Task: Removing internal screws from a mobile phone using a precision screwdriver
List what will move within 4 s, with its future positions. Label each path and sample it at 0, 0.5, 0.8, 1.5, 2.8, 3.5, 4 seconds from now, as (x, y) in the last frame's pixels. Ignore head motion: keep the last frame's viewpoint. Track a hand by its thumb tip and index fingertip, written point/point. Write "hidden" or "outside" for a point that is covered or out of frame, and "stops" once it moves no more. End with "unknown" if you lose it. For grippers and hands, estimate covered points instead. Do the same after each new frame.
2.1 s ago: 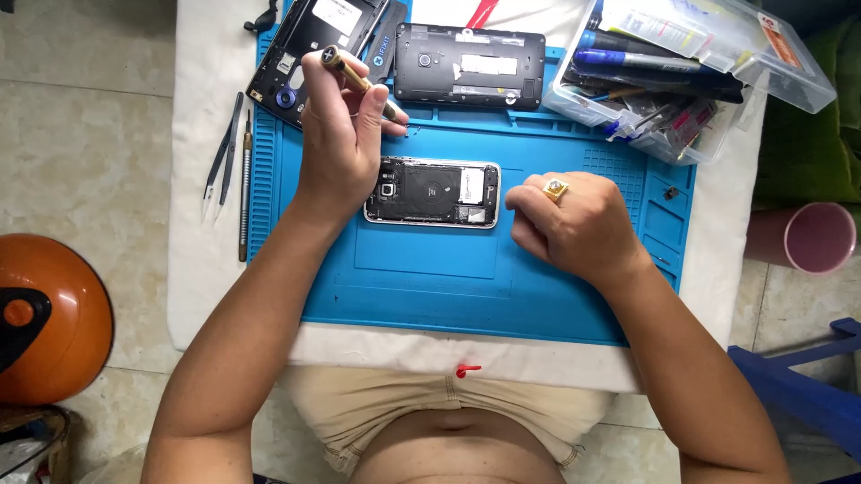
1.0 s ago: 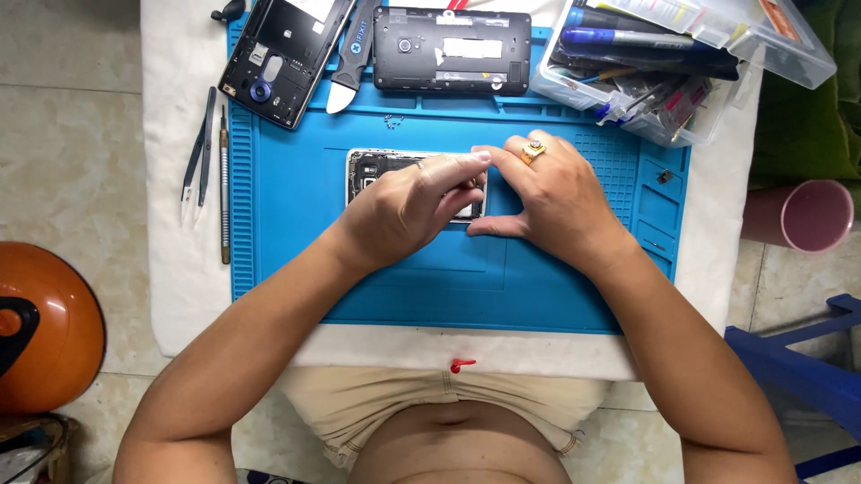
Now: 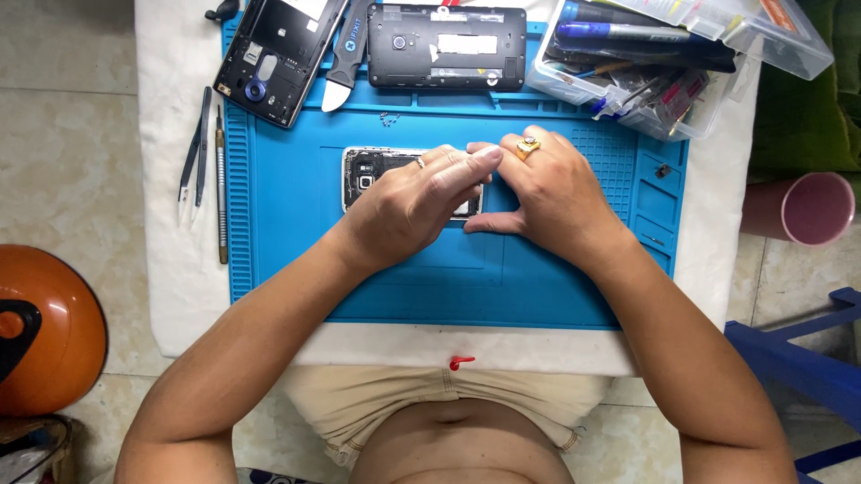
left hand: (482, 185)/(500, 148) (481, 186)/(496, 152) (483, 185)/(512, 159) (485, 192)/(512, 162) (489, 191)/(509, 157) (479, 184)/(497, 150) (479, 172)/(487, 122)
right hand: (458, 222)/(495, 171) (458, 222)/(497, 172) (459, 222)/(488, 164) (463, 220)/(485, 164) (463, 219)/(492, 171) (487, 193)/(500, 161) (483, 176)/(494, 191)

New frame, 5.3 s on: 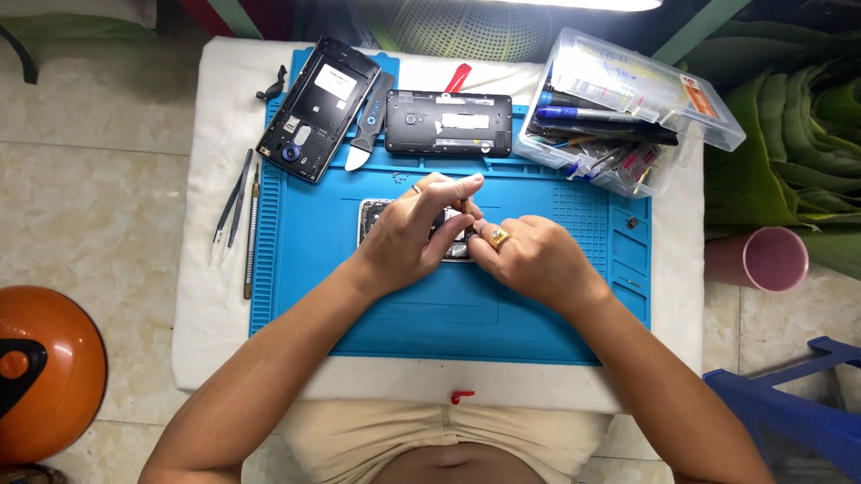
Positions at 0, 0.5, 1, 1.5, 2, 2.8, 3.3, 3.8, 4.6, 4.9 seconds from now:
gold precision screwdriver: (467, 206) (463, 206) (469, 210) (464, 205) (469, 211) (476, 220) (461, 219) (446, 218) (215, 135) (219, 142)
left hand: (474, 220)/(484, 179) (479, 222)/(482, 177) (479, 224)/(487, 184) (474, 222)/(480, 180) (477, 225)/(487, 184) (478, 229)/(495, 198) (477, 237)/(486, 210) (445, 225)/(450, 211) (261, 163)/(241, 175) (262, 172)/(236, 173)
right hand: (482, 232)/(486, 243) (481, 228)/(491, 247) (480, 230)/(486, 246) (479, 232)/(485, 243) (479, 231)/(486, 245) (484, 237)/(500, 236) (476, 240)/(483, 239) (477, 226)/(487, 237) (476, 232)/(494, 233) (476, 226)/(476, 228)

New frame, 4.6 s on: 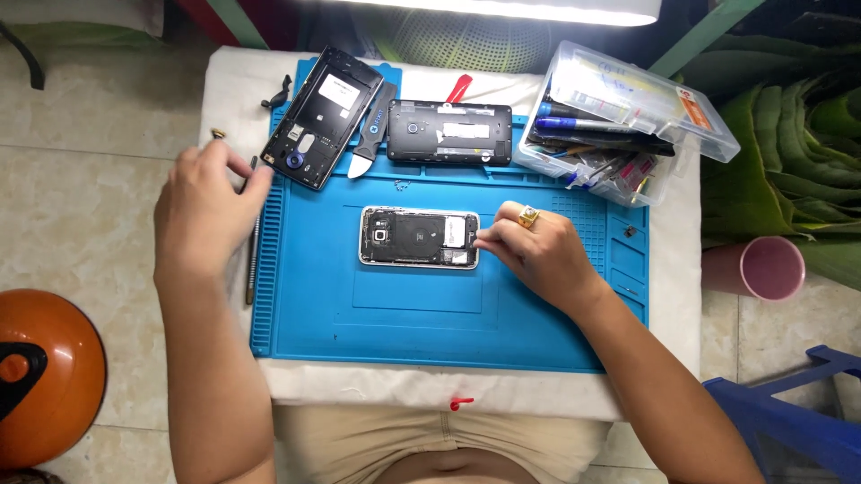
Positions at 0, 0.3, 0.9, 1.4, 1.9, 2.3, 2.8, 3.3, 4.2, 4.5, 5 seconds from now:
gold precision screwdriver: (221, 142) (224, 149) (219, 137) (223, 134) (193, 95) (226, 163) (226, 183) (193, 150) (424, 191) (404, 179) (413, 176)
slim metal craft knife: (254, 247) (254, 247) (254, 247) (254, 247) (254, 247) (254, 247) (263, 239) (265, 212) (516, 270) (591, 231) (562, 215)
left hand: (265, 170)/(245, 181) (266, 179)/(240, 179) (236, 159)/(235, 170) (243, 154)/(234, 161) (214, 124)/(224, 122) (255, 196)/(246, 205) (266, 219)/(249, 227) (252, 187)/(232, 195) (436, 222)/(454, 212) (401, 189)/(420, 134) (424, 196)/(399, 119)
right hand: (476, 239)/(494, 241) (477, 233)/(477, 235) (479, 236)/(478, 240) (479, 238)/(477, 238) (533, 209)/(540, 233) (543, 205)/(552, 235) (523, 214)/(537, 238) (503, 230)/(521, 249) (492, 279)/(476, 258) (580, 223)/(543, 220) (543, 209)/(518, 226)

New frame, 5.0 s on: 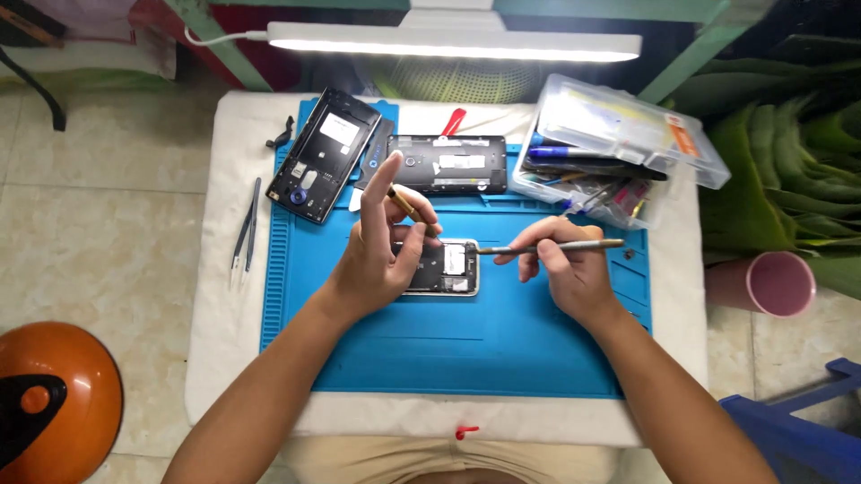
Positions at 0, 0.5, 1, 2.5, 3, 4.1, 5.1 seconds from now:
gold precision screwdriver: (408, 207) (410, 211) (409, 210) (418, 217) (420, 216) (423, 220) (459, 256)
slim metal craft knife: (549, 247) (548, 253) (535, 263) (537, 252) (529, 255) (530, 266) (537, 266)
left hand: (419, 226)/(392, 155) (420, 223)/(390, 159) (418, 219)/(393, 156) (426, 225)/(414, 168) (436, 228)/(421, 178) (440, 233)/(428, 182) (464, 267)/(479, 232)
right hand: (535, 236)/(512, 252) (540, 248)/(507, 260) (498, 264)/(492, 260) (497, 261)/(494, 260) (488, 268)/(492, 266) (495, 271)/(500, 270) (495, 274)/(504, 274)

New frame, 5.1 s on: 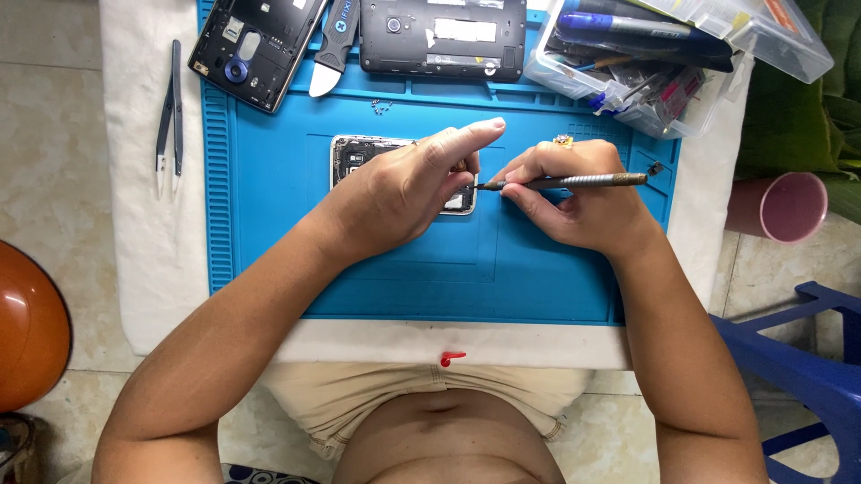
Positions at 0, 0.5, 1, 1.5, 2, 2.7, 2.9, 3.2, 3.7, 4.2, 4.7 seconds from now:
left hand: (465, 180)/(492, 133) (464, 179)/(508, 144) (475, 181)/(498, 162) (473, 175)/(506, 155) (478, 183)/(496, 153) (472, 181)/(493, 159) (477, 189)/(487, 160) (478, 190)/(486, 162) (481, 186)/(486, 156) stops
right hand: (502, 189)/(513, 190) (505, 186)/(512, 188) (504, 185)/(512, 189) (505, 189)/(512, 192) (502, 195)/(515, 195) (509, 193)/(532, 195) stops

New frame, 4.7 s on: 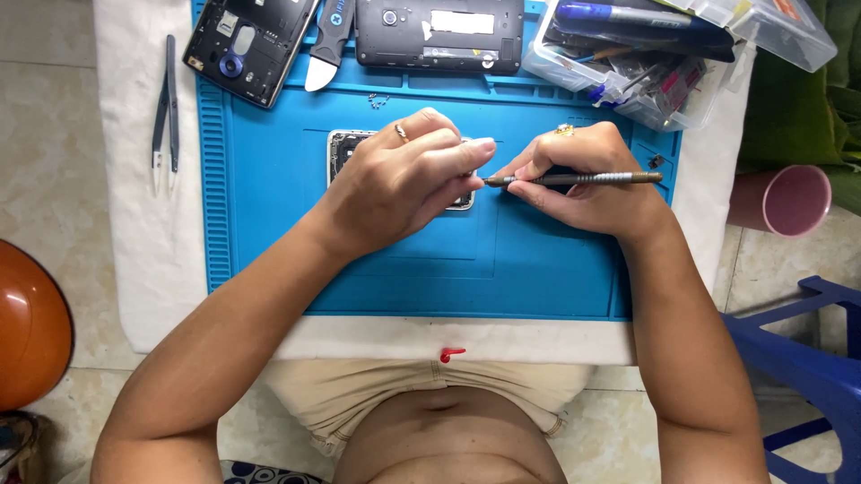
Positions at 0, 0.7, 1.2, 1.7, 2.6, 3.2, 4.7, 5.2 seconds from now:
gold precision screwdriver: hidden hidden hidden (462, 153) (468, 156) (465, 151) (349, 44) (455, 126)
slim metal craft knife: (572, 179) (570, 180) (573, 180) (571, 179) (575, 176) (590, 170) (574, 167) (571, 166)
left hand: (482, 180)/(488, 148) (482, 176)/(496, 152) (484, 177)/(497, 150) (466, 172)/(474, 121) (470, 171)/(481, 132) (467, 162)/(443, 170) (369, 87)/(398, 23) (464, 142)/(469, 97)
right hand: (507, 188)/(535, 189) (505, 187)/(523, 189) (507, 185)/(532, 189) (506, 186)/(531, 189) (508, 181)/(530, 185) (529, 155)/(530, 160) (517, 155)/(514, 152) (516, 154)/(510, 152)

